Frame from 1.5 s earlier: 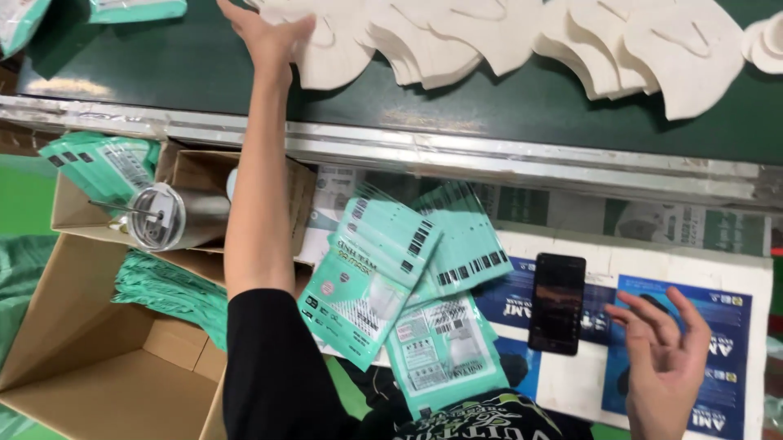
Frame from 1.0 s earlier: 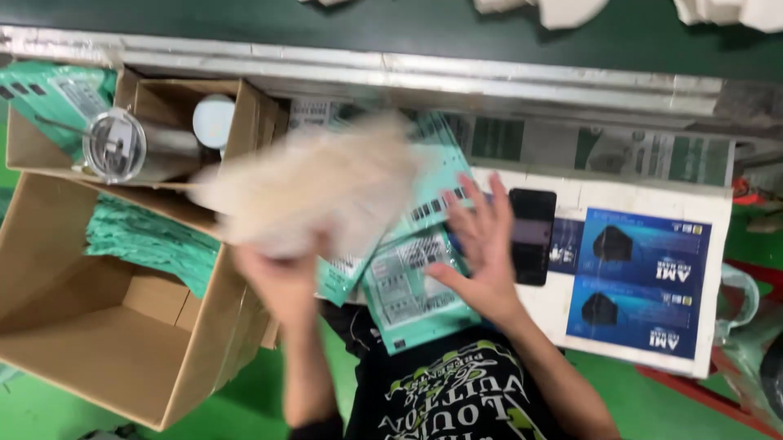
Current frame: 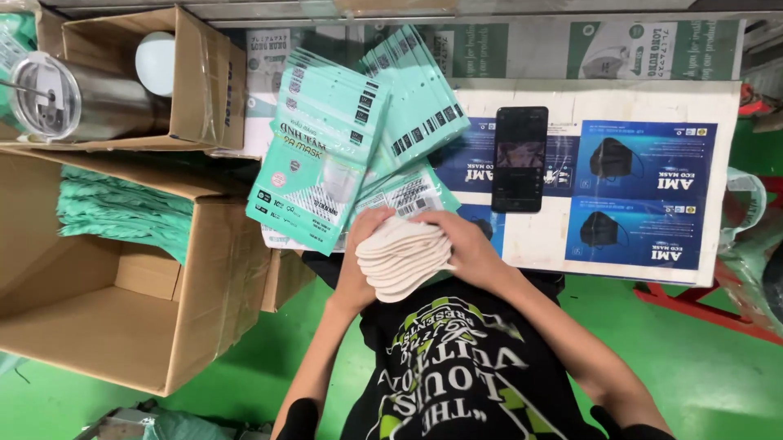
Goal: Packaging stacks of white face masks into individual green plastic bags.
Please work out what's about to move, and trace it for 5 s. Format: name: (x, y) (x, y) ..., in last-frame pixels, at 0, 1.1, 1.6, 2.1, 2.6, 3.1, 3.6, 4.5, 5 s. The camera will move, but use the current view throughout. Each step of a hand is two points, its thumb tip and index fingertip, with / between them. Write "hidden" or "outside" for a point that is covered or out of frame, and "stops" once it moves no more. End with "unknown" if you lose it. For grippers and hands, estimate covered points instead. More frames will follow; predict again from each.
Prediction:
stack of white face masks: (404, 257) (568, 241) (515, 248) (463, 261) (437, 259) (403, 219) (459, 252) (449, 250) (438, 279)
green plastic mask bag: (404, 202) (402, 213) (404, 201) (385, 211) (376, 212) (407, 210) (467, 244) (448, 245) (433, 276)
left hand: (410, 262)/(389, 213) (405, 281)/(420, 256) (431, 249)/(435, 221) (426, 245)/(423, 234) (426, 262)/(428, 247) (441, 259)/(442, 244) (427, 246)/(433, 229) (434, 285)/(432, 274) (415, 298)/(419, 275)
right hand: (421, 260)/(416, 215) (557, 260)/(581, 223) (505, 257)/(513, 229) (456, 268)/(450, 245) (436, 266)/(429, 217) (418, 234)/(429, 218) (468, 264)/(459, 234) (455, 274)/(452, 260) (464, 272)/(480, 257)

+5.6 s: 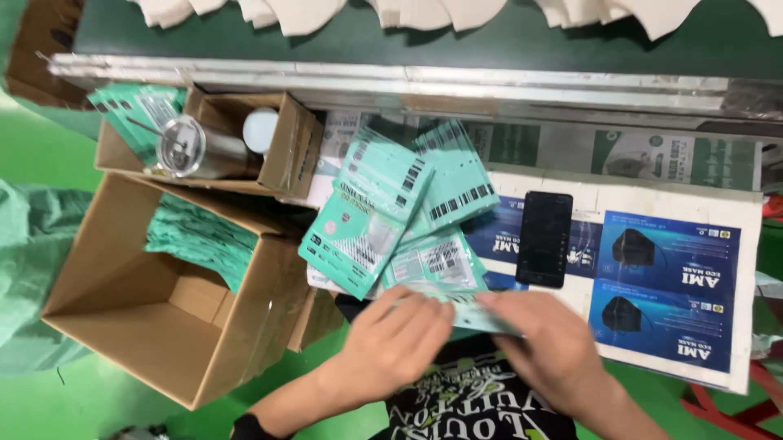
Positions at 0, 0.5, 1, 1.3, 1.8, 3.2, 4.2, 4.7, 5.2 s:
stack of white face masks: (453, 312) (445, 329) (371, 252) (292, 147) (80, 65) outside hidden hidden hidden
green plastic mask bag: (453, 309) (445, 326) (371, 249) (291, 142) (80, 68) outside hidden hidden hidden
stack of white face masks: (181, 10) (181, 10) (181, 10) (181, 10) (181, 10) (343, 234) (579, 185) stops
stack of white face masks: (291, 15) (291, 15) (291, 15) (291, 15) (291, 15) (415, 28) (707, 225) (637, 217) (637, 217)
stack of white face masks: (438, 12) (438, 12) (438, 12) (438, 12) (438, 12) (438, 12) (438, 12) (438, 12) (323, 13)
left hand: (433, 330)/(446, 301) (423, 334)/(437, 314) (323, 250)/(327, 237) (226, 132)/(224, 115) (142, 62)/(126, 73) (315, 258)/(312, 227) (561, 164)/(528, 150) outside (314, 17)/outside
right hand: (493, 324)/(490, 303) (467, 336)/(474, 319) (411, 232)/(408, 217) (455, 153)/(456, 108) (320, 74)/(286, 39) (420, 63)/(451, 7) (711, 239)/outside (353, 87)/(357, 39) (318, 93)/(330, 50)

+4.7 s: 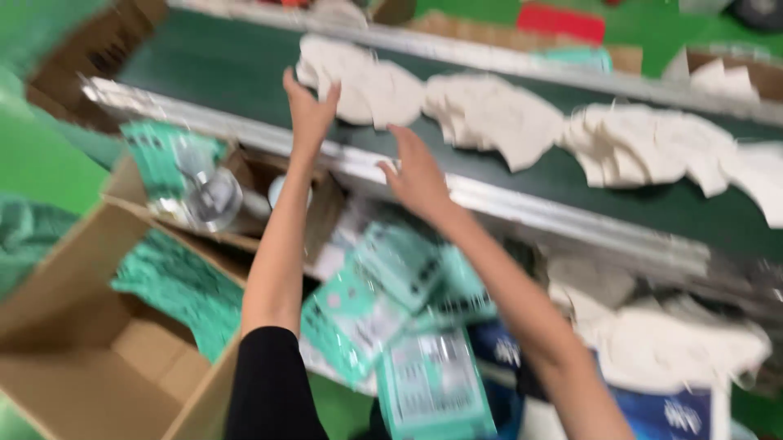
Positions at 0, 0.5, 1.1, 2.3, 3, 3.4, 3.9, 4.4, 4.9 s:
stack of white face masks: (361, 86) (352, 96) (405, 236) (462, 386) outside (513, 429) (461, 414) (439, 361) (416, 357)
green plastic mask bag: (434, 385) (434, 385) (434, 385) (434, 385) (428, 364) (437, 349) (419, 345) (434, 329) (430, 351)
left hand: (338, 80)/(289, 63) (348, 99)/(284, 68) (409, 288)/(382, 248) (468, 428)/(461, 402) (419, 421)/(436, 401) (454, 403)/(456, 374) (452, 399)/(458, 383) (448, 402)/(461, 382) (454, 402)/(459, 382)
right hand: (382, 168)/(394, 131) (345, 166)/(362, 132) (424, 260)/(455, 218) (482, 413)/(490, 383) outside (506, 435)/(519, 416) (475, 419)/(473, 398) (443, 386)/(448, 361) (444, 390)/(448, 365)

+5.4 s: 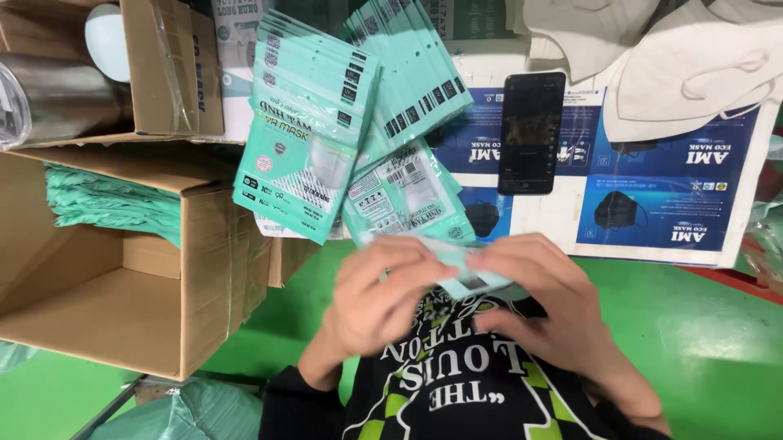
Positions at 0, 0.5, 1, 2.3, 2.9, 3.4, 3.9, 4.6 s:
stack of white face masks: (453, 269) (454, 280) (430, 291) outside hidden hidden hidden hidden
green plastic mask bag: (453, 266) (460, 278) (430, 292) outside hidden hidden hidden hidden
stack of white face masks: hidden hidden hidden outside outside (355, 176) (425, 242) (397, 216)
left hand: (433, 279)/(445, 265) (463, 303)/(468, 302) (456, 322)/(466, 297) outside outside (411, 224)/(379, 185) (423, 254)/(402, 190) (406, 231)/(369, 164)
right hand: (478, 300)/(474, 254) (497, 313)/(499, 312) (498, 305)/(497, 294) (532, 215)/(563, 158) (578, 205)/(591, 171) (410, 186)/(431, 131) (442, 239)/(445, 178) (428, 221)/(415, 170)

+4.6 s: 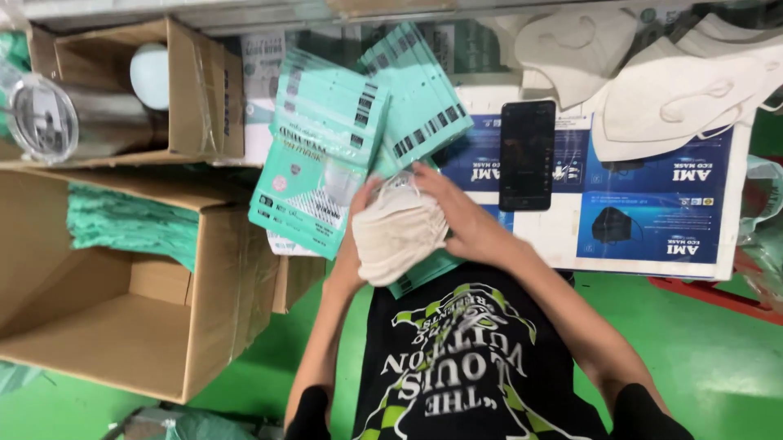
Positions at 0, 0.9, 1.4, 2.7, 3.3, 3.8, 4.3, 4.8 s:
stack of white face masks: (399, 232) (588, 268) (552, 274) (456, 258) (429, 249) (418, 201) (423, 212) (455, 268)
green plastic mask bag: (418, 263) (418, 263) (400, 216) (364, 220) (363, 197) (411, 184) (431, 215) (451, 263)
left hand: (408, 244)/(375, 182) (416, 268)/(424, 242) (407, 275)/(422, 240) (430, 264)/(432, 246) (421, 253)/(421, 239) (438, 261)/(453, 241) (451, 250)/(452, 235) (455, 280)/(463, 267)
right hand: (428, 235)/(416, 187) (584, 284)/(610, 250) (551, 291)/(571, 253) (460, 270)/(458, 219) (452, 266)/(458, 236) (437, 229)/(445, 206) (458, 226)/(465, 215) (485, 292)/(485, 264)

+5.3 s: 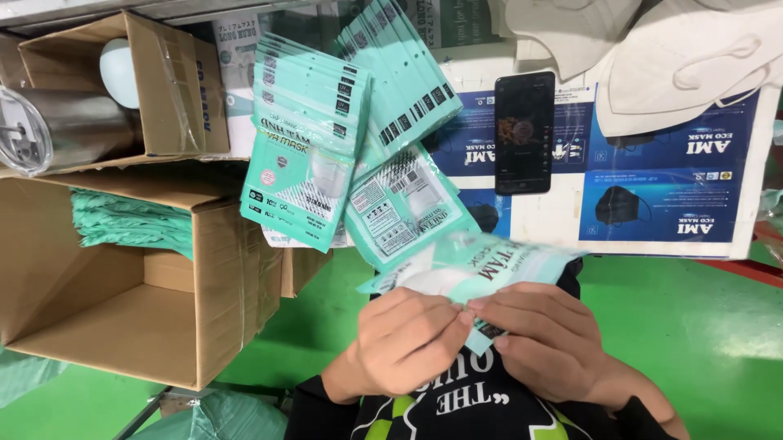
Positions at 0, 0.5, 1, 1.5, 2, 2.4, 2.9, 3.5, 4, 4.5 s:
stack of white face masks: (465, 275) (467, 284) (465, 299) (462, 299) (470, 308) (67, 100) outside hidden hidden hidden
green plastic mask bag: (471, 275) (467, 284) (465, 299) (462, 299) (470, 321) (61, 105) outside hidden hidden hidden
stack of white face masks: hidden hidden hidden hidden hidden hidden outside outside (375, 196) (387, 188)
left hand: (464, 322)/(466, 314) (454, 319)/(459, 307) (450, 330)/(456, 312) (406, 315)/(402, 301) (430, 310)/(435, 277) (141, 147)/(138, 121) outside outside (388, 272)/(360, 228) (406, 265)/(384, 218)
right hand: (500, 327)/(507, 334) (496, 301)/(503, 286) (512, 302)/(527, 285) (510, 296)/(526, 286) (546, 314)/(572, 292) (646, 241)/(675, 213) (664, 258)/(675, 243) (594, 231)/(608, 199) (410, 226)/(413, 193) (427, 198)/(428, 166)

